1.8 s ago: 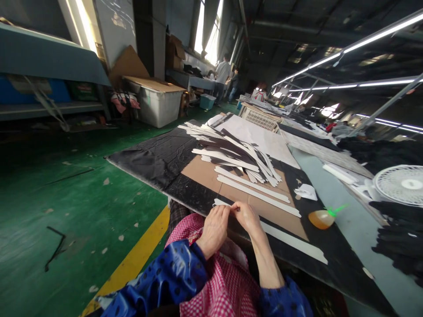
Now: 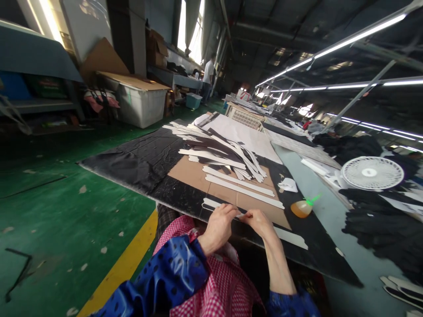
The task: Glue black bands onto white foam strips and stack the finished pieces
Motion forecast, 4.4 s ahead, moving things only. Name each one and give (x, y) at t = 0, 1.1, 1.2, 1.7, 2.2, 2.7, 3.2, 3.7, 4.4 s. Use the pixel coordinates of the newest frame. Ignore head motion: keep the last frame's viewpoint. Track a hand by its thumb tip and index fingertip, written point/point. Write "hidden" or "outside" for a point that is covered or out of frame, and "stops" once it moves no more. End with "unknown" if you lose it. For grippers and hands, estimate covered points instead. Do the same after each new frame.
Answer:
white foam strip: (243, 217) (247, 218) (248, 219) (244, 219) (243, 218) (241, 217) (234, 214) (230, 216) (231, 217)
black band with white edging: (239, 218) (246, 222) (247, 222) (243, 222) (241, 222) (245, 224) (224, 214) (226, 219) (227, 219)
left hand: (228, 217)/(241, 215) (233, 221)/(242, 218) (234, 222)/(243, 220) (229, 222)/(237, 221) (234, 213)/(243, 216) (243, 222)/(251, 224) (243, 225)/(252, 231) (252, 230)/(259, 231) (252, 230)/(260, 234)
right hand: (240, 218)/(243, 222) (253, 220)/(255, 223) (254, 221)/(256, 224) (253, 223)/(256, 227) (247, 221)/(250, 227) (267, 230)/(271, 234) (269, 234)/(272, 238) (265, 234)/(267, 238) (283, 242)/(284, 243)

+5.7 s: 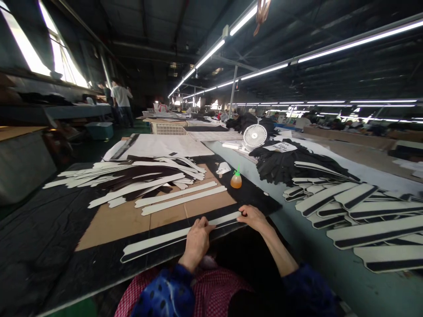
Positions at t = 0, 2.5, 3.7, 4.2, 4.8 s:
left hand: (208, 228)/(216, 227) (196, 229)/(200, 219) (198, 231)/(205, 226) (199, 230)/(205, 225) (138, 211)/(147, 206)
right hand: (239, 219)/(239, 213) (292, 165)/(303, 167) (244, 160)/(243, 161) unknown

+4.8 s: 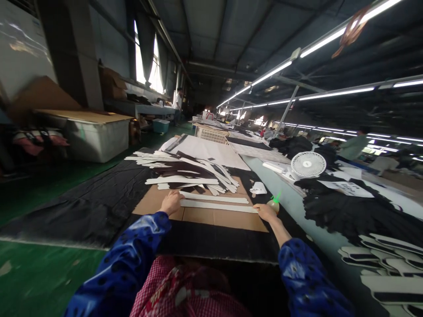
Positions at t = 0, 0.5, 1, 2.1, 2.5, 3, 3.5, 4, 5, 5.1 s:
white foam strip: (219, 206) (230, 236) (228, 230) (227, 233) (227, 231) (236, 235) (225, 237) stops
black band with white edging: hidden hidden hidden hidden hidden hidden (254, 227) (192, 235) stops
left hand: (178, 200)/(184, 198) (182, 224)/(187, 228) (184, 221)/(187, 218) (217, 245)/(213, 260) (182, 219)/(186, 219) (185, 224)/(189, 228) (184, 227)/(188, 229) (185, 231)/(187, 229) stops
right hand: (259, 208)/(254, 207) (284, 238)/(276, 237) (279, 232)/(277, 221) (219, 265)/(215, 242) (273, 225)/(268, 225) (284, 232)/(280, 234) (259, 230)/(257, 226) (196, 232)/(192, 230) stops

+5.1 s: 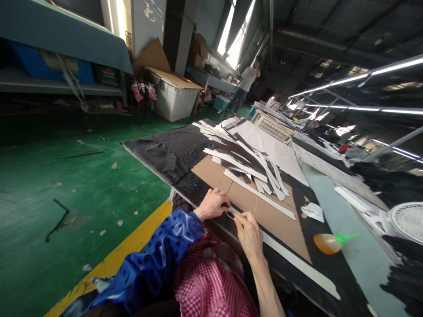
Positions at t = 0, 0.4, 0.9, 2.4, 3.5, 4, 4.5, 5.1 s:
white foam strip: (272, 243) (273, 245) (273, 246) (281, 254) (274, 247) (270, 242) (255, 234) (255, 237)
black band with white edging: (231, 216) (231, 216) (232, 216) (239, 224) (252, 234) (255, 237) (244, 230) (250, 238)
left hand: (227, 209)/(229, 207) (227, 202)/(230, 202) (220, 212)/(231, 214) (227, 223)/(234, 223) (234, 229)/(245, 225) (238, 232)/(246, 229) (221, 217)/(232, 218) (248, 233)/(253, 236)
right hand: (237, 218)/(232, 212) (235, 217)/(229, 214) (236, 217)/(229, 215) (246, 224)/(246, 229) (258, 232)/(261, 238) (268, 243)/(272, 251) (252, 234)/(254, 240) (250, 233)/(253, 240)

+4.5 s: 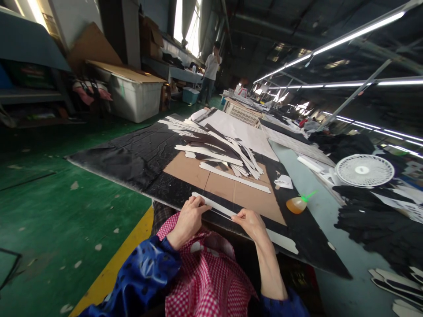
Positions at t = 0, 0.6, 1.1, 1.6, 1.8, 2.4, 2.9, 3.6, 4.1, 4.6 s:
white foam strip: (235, 217) (236, 219) (237, 218) (234, 217) (227, 213) (218, 211) (218, 211) (212, 210) stops
black band with white edging: (225, 216) (232, 221) (237, 222) (233, 221) (225, 218) (211, 213) stops
left hand: (201, 210)/(212, 208) (229, 217)/(234, 218) (229, 218)/(235, 222) (226, 218)/(230, 221) (214, 207)/(221, 207) (232, 220)/(239, 220) (233, 221)/(239, 227) (239, 218)/(243, 219) (242, 224)/(250, 225) (242, 224)/(252, 228)
right hand: (234, 217)/(236, 222) (231, 216)/(235, 222) (252, 223)/(255, 229) (246, 223)/(250, 228) (238, 221)/(241, 225) (246, 223)/(251, 226) (254, 229)/(258, 233) (246, 223)/(250, 225) (274, 231)/(272, 234) (274, 232)/(271, 234)

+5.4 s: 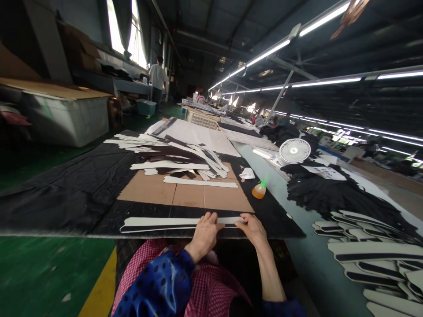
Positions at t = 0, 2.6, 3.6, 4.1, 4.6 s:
white foam strip: (185, 222) (201, 223) stops
black band with white edging: (184, 227) (200, 229) stops
left hand: (215, 226)/(223, 227) (137, 228)/(156, 213) (144, 223)/(155, 213) (144, 224)/(154, 215) (146, 225)/(153, 224)
right hand: (238, 221)/(241, 216) (248, 221)/(250, 223) (253, 225)/(251, 225) (253, 225)/(251, 224) (249, 221)/(246, 221)

